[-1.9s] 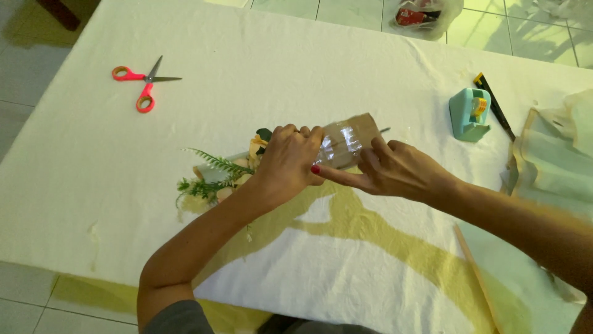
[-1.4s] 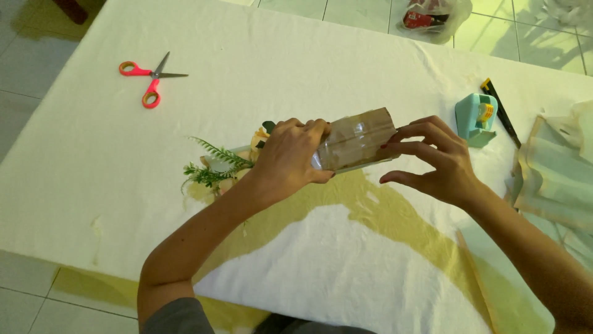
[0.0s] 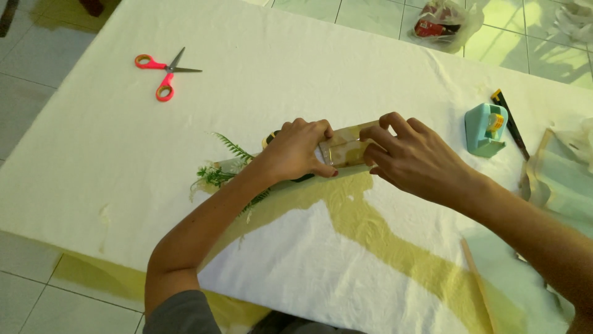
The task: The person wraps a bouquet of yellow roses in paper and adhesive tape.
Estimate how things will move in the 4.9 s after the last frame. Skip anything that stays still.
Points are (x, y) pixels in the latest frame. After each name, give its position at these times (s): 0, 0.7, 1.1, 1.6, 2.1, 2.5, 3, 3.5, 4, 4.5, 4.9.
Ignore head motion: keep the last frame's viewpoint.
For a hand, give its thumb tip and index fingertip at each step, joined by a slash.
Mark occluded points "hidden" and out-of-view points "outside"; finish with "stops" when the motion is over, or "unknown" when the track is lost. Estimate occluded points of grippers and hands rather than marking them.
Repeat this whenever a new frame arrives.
yellow rose bouquet with cardboard base: (301, 158) (304, 160) (305, 155) (309, 153) (321, 149) (350, 149) (368, 149) (366, 146) (367, 145) (364, 142) (366, 159)
left hand: (336, 175)/(329, 143) (337, 184)/(346, 150) (342, 173)/(349, 147) (347, 153)/(354, 147) (374, 153)/(372, 144) (348, 202)/(393, 112) (380, 174)/(410, 133) (389, 170)/(419, 129) (400, 155)/(414, 130) (385, 130)/(403, 126) (398, 160)/(407, 150)
right hand: (373, 166)/(376, 154) (381, 162)/(379, 125) (376, 180)/(388, 103) (351, 183)/(364, 130) (362, 172)/(372, 142) (382, 170)/(406, 136) (402, 172)/(423, 143) (403, 177)/(429, 134) (402, 177)/(431, 134) (525, 122)/(526, 117) (476, 143)/(516, 130)

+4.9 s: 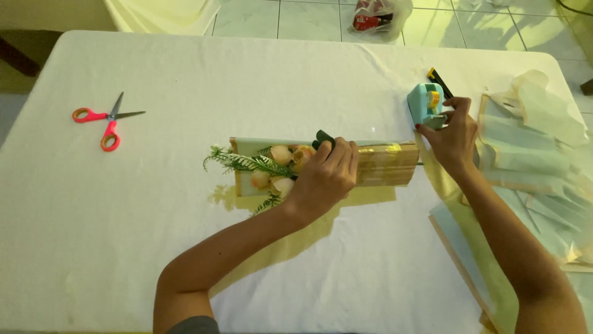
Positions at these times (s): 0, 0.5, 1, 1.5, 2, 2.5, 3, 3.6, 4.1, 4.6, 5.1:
yellow rose bouquet with cardboard base: (315, 165) (311, 171) (349, 143) (344, 138) (349, 134) (346, 141) (348, 144) (344, 140) (352, 120) (345, 121) (344, 205)
teal tape dispenser: (426, 106) (365, 97) (362, 95) (380, 111) stops
left hand: (344, 159)/(349, 148) (335, 183)/(335, 154) (395, 154)/(375, 137) (391, 147)/(361, 140) (393, 153)/(365, 133) (392, 152)/(372, 127) (379, 147)/(377, 136) (376, 139)/(373, 127) (388, 133)/(362, 116) (374, 134)/(353, 116) (375, 237)/(355, 205)
right hand: (419, 123)/(449, 105) (369, 112)/(384, 81) (371, 95)/(380, 102) (370, 104)/(372, 101) (371, 95)/(375, 99) (393, 114)/(397, 116) (389, 129)/(393, 134) (392, 132)/(414, 136) (385, 144)/(394, 123) (368, 138)/(376, 123) (368, 129)/(379, 108)

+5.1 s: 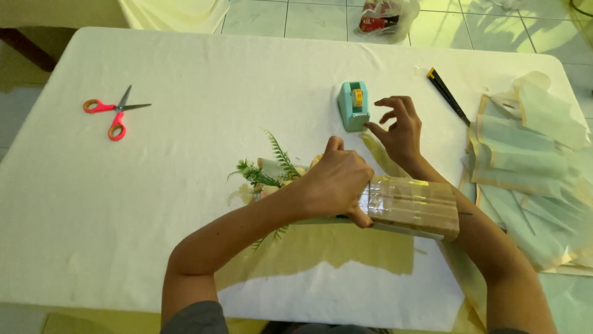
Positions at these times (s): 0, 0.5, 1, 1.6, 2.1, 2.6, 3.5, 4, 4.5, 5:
yellow rose bouquet with cardboard base: (338, 193) (332, 188) (334, 197) (314, 101) (313, 99) (310, 103) (313, 115) (297, 102) (345, 39) (349, 0)
left hand: (367, 225)/(349, 194) (360, 217)/(343, 186) (354, 227)/(355, 188) (353, 131)/(320, 92) (351, 122)/(326, 93) (350, 128)/(324, 98) (350, 140)/(339, 112) (345, 102)/(347, 106) (356, 40)/(431, 38) (328, 56)/outside
right hand: (366, 123)/(377, 103) (368, 124)/(360, 126) (386, 104)/(383, 108) (361, 156)/(359, 160) (368, 148)/(378, 140) (363, 144)/(363, 142) (366, 119)/(368, 120) (364, 127)/(380, 71) (340, 84)/(352, 51) (325, 83)/(328, 62)

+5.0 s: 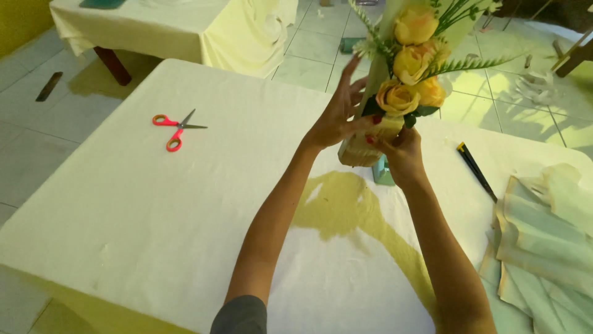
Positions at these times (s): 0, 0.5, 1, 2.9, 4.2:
yellow rose bouquet with cardboard base: (403, 79) (376, 94) (381, 98) (440, 116) (439, 122)
left hand: (380, 118)/(360, 55) (356, 86)/(368, 104) (291, 67)/(321, 26) (411, 161)/(419, 124) (416, 168)/(415, 140)
right hand: (369, 138)/(374, 122) (351, 150)/(372, 124) (354, 147)/(371, 128) (559, 123)/(572, 137) (431, 121)/(431, 128)

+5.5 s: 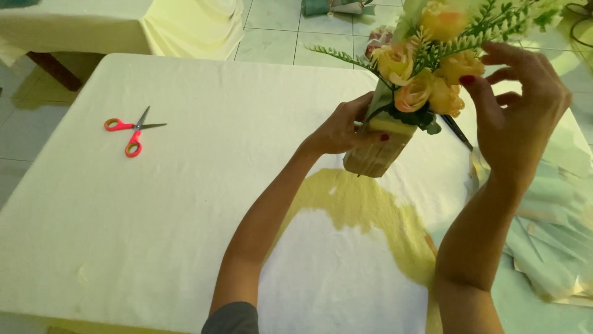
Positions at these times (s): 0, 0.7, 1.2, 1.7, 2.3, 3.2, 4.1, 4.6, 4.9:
yellow rose bouquet with cardboard base: (415, 88) (410, 83) (396, 71) (408, 86) (417, 88) (410, 83) (414, 89) (423, 89) (423, 91)
left hand: (386, 138)/(391, 103) (383, 132)/(386, 100) (382, 121)/(378, 91) (382, 135)/(387, 96) (384, 140)/(391, 101) (387, 137)/(388, 96) (392, 142)/(396, 105) stops
right hand: (465, 68)/(482, 51) (459, 62)/(487, 50) (415, 100)/(431, 96) (474, 71)/(472, 58) (447, 76)/(458, 79) (428, 68)/(460, 53) (455, 60)/(481, 70) (474, 55)/(487, 55) (503, 61)/(513, 88)

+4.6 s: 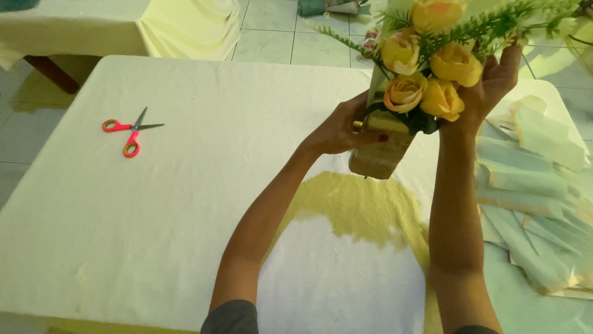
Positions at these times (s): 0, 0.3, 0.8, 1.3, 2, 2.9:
yellow rose bouquet with cardboard base: (414, 85) (415, 87) (417, 93) (415, 98) (411, 96) (394, 77)
left hand: (386, 139)/(393, 98) (385, 140)/(392, 100) (384, 143)/(391, 102) (383, 146)/(391, 109) (379, 145)/(385, 117) (374, 129)/(378, 100)
right hand: (463, 50)/(476, 50) (492, 56)/(503, 83) (496, 50)/(509, 82) (507, 68)/(531, 64) (522, 43)/(533, 31) (387, 76)/(386, 90)

